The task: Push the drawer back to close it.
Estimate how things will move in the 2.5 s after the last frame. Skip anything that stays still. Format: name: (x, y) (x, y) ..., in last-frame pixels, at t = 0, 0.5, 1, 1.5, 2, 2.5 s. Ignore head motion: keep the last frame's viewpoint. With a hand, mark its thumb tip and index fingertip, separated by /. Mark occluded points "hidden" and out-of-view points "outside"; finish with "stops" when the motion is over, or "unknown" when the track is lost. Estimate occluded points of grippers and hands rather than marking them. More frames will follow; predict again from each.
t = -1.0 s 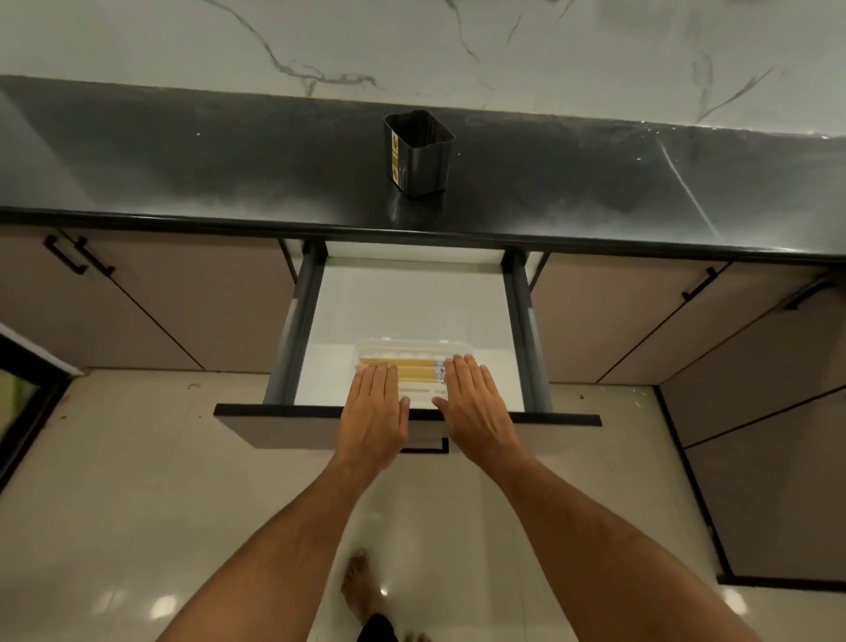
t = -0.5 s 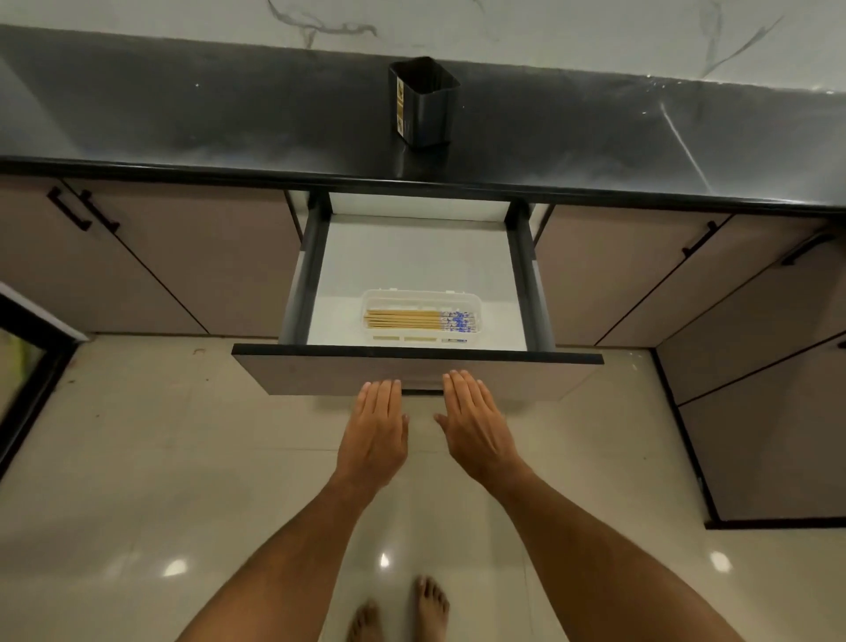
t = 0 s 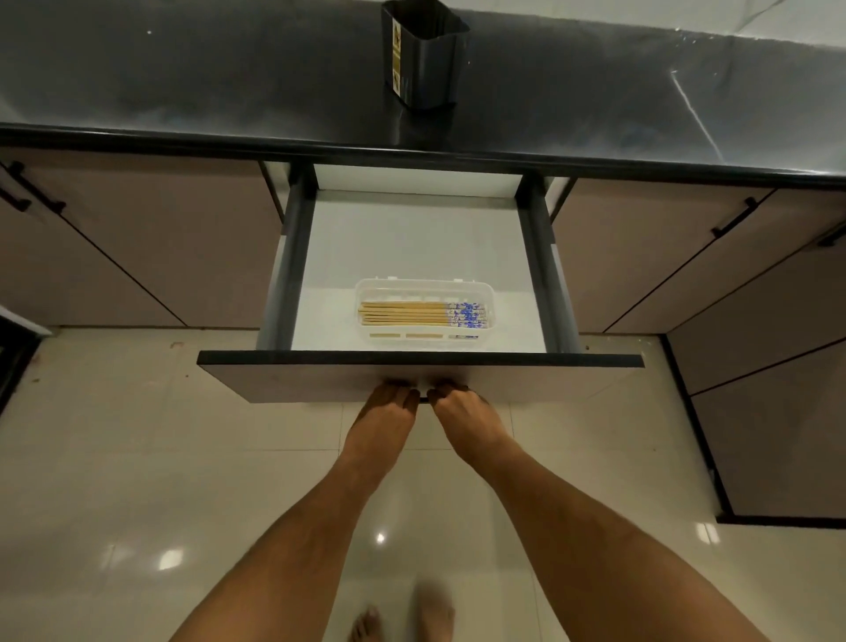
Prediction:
kitchen drawer with black handle: (420, 311) (420, 271) (417, 224) (419, 206) (417, 200) (418, 197)
left hand: (396, 450)/(408, 410) (420, 360)/(426, 334) (418, 271)/(422, 272) (410, 242)/(415, 216) (418, 224)/(419, 212) (410, 234)/(410, 222)
right hand: (446, 418)/(435, 401) (441, 352)/(431, 344) (428, 273)/(428, 274) (434, 238)/(427, 220) (432, 219)/(425, 212) (432, 220)/(428, 211)

